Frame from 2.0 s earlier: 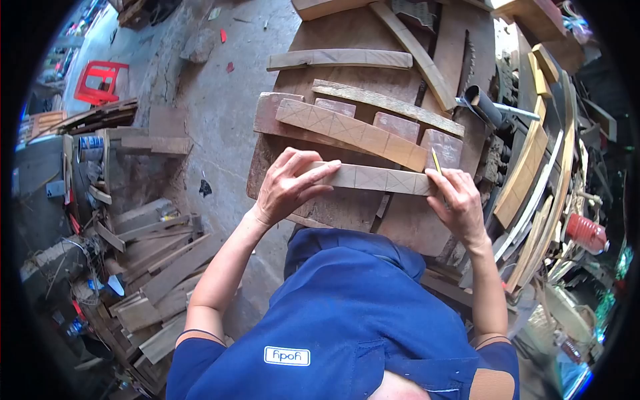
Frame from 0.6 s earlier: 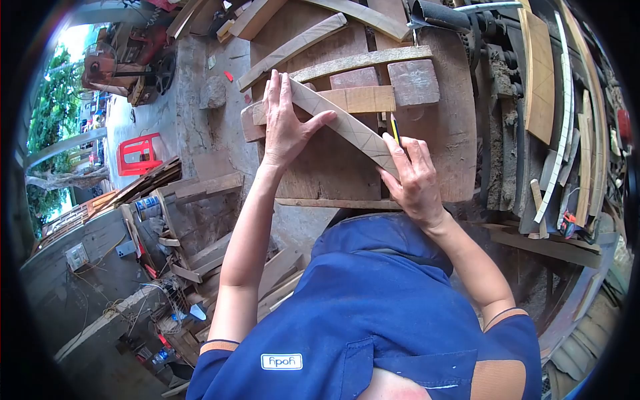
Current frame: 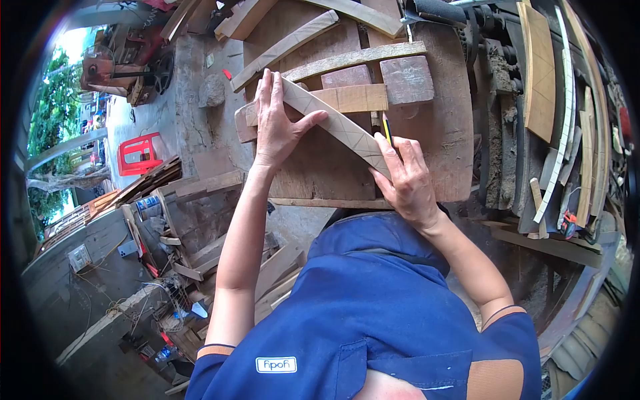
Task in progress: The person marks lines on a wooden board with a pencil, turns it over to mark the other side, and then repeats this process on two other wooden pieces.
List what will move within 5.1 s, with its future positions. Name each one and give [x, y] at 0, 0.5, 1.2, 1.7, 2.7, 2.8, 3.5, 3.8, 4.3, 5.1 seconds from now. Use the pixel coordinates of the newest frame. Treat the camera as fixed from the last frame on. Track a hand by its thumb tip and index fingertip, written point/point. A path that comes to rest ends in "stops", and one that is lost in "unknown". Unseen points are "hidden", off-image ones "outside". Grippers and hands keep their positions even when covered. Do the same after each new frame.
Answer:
yellow and black pencil: [387, 131] [385, 131] [384, 134] [400, 137] [337, 98] [340, 99] [350, 108] [332, 93] [334, 95] [379, 126]
right hand: [376, 173]/[379, 134] [375, 174]/[378, 135] [375, 176]/[377, 136] [370, 183]/[385, 124] [323, 95]/[320, 88] [327, 97]/[325, 91] [342, 105]/[341, 103] [325, 95]/[323, 88] [323, 94]/[323, 89] [380, 168]/[372, 131]

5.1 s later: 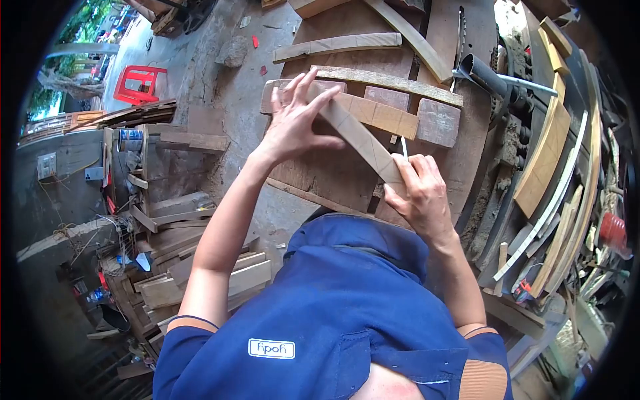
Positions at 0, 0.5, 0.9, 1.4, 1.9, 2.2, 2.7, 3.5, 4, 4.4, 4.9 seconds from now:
pale grey-brown wooden strip with pencil lines: [357, 136] [362, 127] [365, 122] [368, 121] [369, 118] [369, 119] [370, 119] [373, 112] stops
yellow and black pencil: [405, 152] [425, 98] [426, 85] [422, 71] [423, 71] [424, 71] [426, 72] [442, 67] [359, 80] [352, 96] [353, 96]
left hand: [343, 147]/[337, 87] [333, 148]/[325, 121] [338, 148]/[331, 118] [343, 154]/[338, 121] [342, 150]/[343, 124] stops
right hand: [390, 188]/[398, 154] [428, 134]/[421, 105] [430, 119]/[419, 90] [433, 105]/[415, 76] [436, 103]/[415, 75] [436, 104]/[416, 77] [436, 105]/[416, 77] [452, 85]/[422, 41] [349, 84]/[347, 84] [343, 104]/[346, 99] [344, 103]/[346, 99]

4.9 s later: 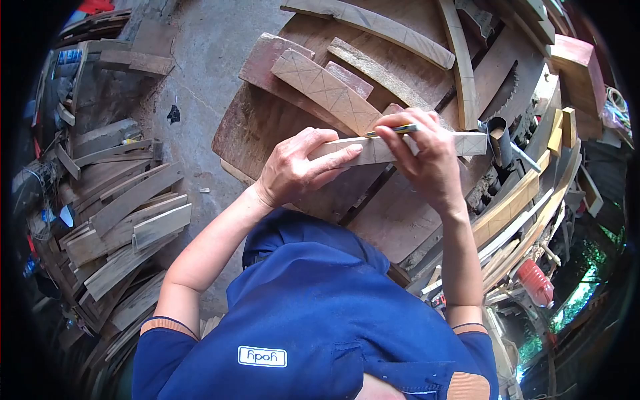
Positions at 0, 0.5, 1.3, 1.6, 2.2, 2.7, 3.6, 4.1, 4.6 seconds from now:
pale grey-brown wooden strip with pencil lines: [396, 148] [396, 148] [390, 151] [394, 168] [400, 174] [401, 171] [398, 172] [396, 171] [403, 178]
yellow and black pencil: [394, 131] [404, 129] [472, 143] [465, 188] [426, 214] [421, 209] [419, 210] [417, 209] [426, 209]
left hand: [337, 168]/[360, 151] [339, 166]/[363, 151] [334, 162]/[362, 146] [342, 157]/[380, 152] [385, 151]/[399, 87] unknown
right hand: [378, 133]/[382, 128] [390, 132]/[393, 126] [449, 171]/[456, 144] [437, 209]/[451, 189] [394, 228]/[420, 219] [390, 228]/[415, 215] [390, 229]/[415, 215] [387, 228]/[414, 214] [390, 231]/[421, 214]

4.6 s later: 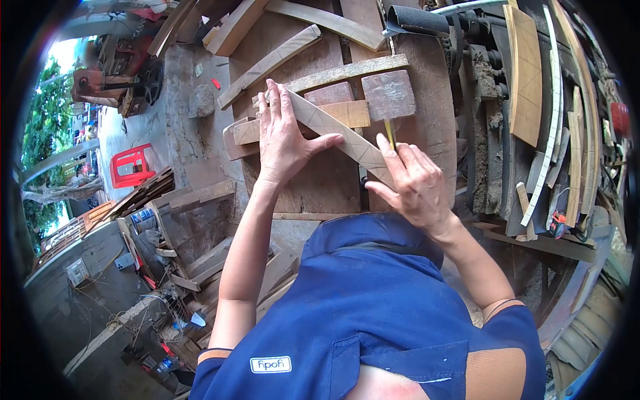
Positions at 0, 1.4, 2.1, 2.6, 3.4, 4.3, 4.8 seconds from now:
pale grey-brown wooden strip with pencil lines: [336, 132] hidden hidden hidden [337, 134] [329, 144] [326, 133]
yellow and black pencil: [390, 135] [338, 110] [359, 121] [364, 125] [381, 158] [376, 96] [364, 91]
right hand: [380, 179]/[384, 143] [329, 111]/[326, 105] [350, 121]/[346, 116] [354, 124]/[352, 119] [371, 177]/[379, 148] [401, 125]/[376, 102] [390, 119]/[366, 97]

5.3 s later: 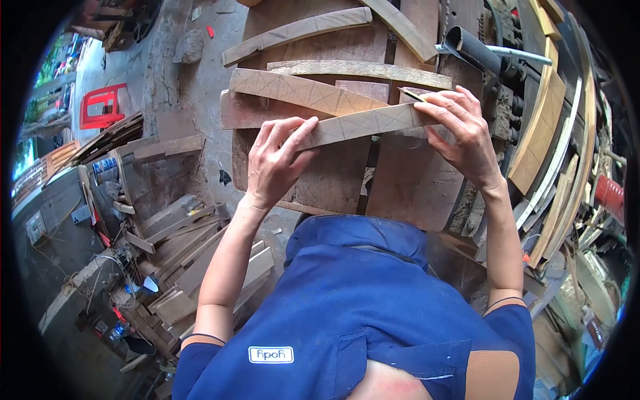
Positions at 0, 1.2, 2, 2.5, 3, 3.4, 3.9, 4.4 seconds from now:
pale grey-brown wooden strip with pencil lines: [360, 124] [367, 116] stops
yellow and black pencil: [414, 96] [441, 61] [440, 55] [439, 54] [439, 55] [448, 42] [393, 54] [347, 94]
left hand: [312, 152]/[317, 117] [314, 154]/[327, 128] stops
right hand: [428, 127]/[419, 104] [445, 90]/[443, 69] [442, 83]/[441, 62] [442, 83]/[440, 63] [441, 83]/[441, 62] [448, 69]/[450, 36] [385, 54]/[376, 46] [326, 102]/[338, 96]

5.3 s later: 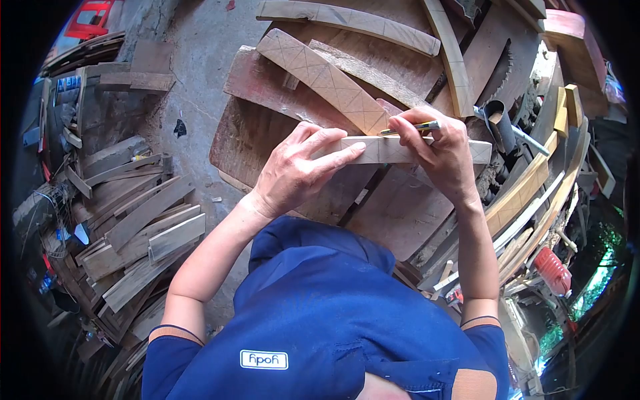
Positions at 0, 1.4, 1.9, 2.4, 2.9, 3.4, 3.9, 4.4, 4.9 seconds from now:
pale grey-brown wooden strip with pencil lines: hidden [403, 150] [403, 149] [402, 149] [403, 149] [390, 191] [405, 177] [394, 170] [398, 172]
yellow and black pencil: [410, 128] [404, 130] [440, 131] [428, 126] [453, 130] [452, 186] [424, 227] [404, 217] [408, 218]
right hand: [391, 127]/[396, 124] [385, 126]/[393, 123] [425, 124]/[429, 125] [411, 116]/[417, 121] [442, 121]/[448, 126] [427, 219]/[447, 191] [400, 226]/[426, 219] [371, 230]/[406, 216] [377, 229]/[411, 217]

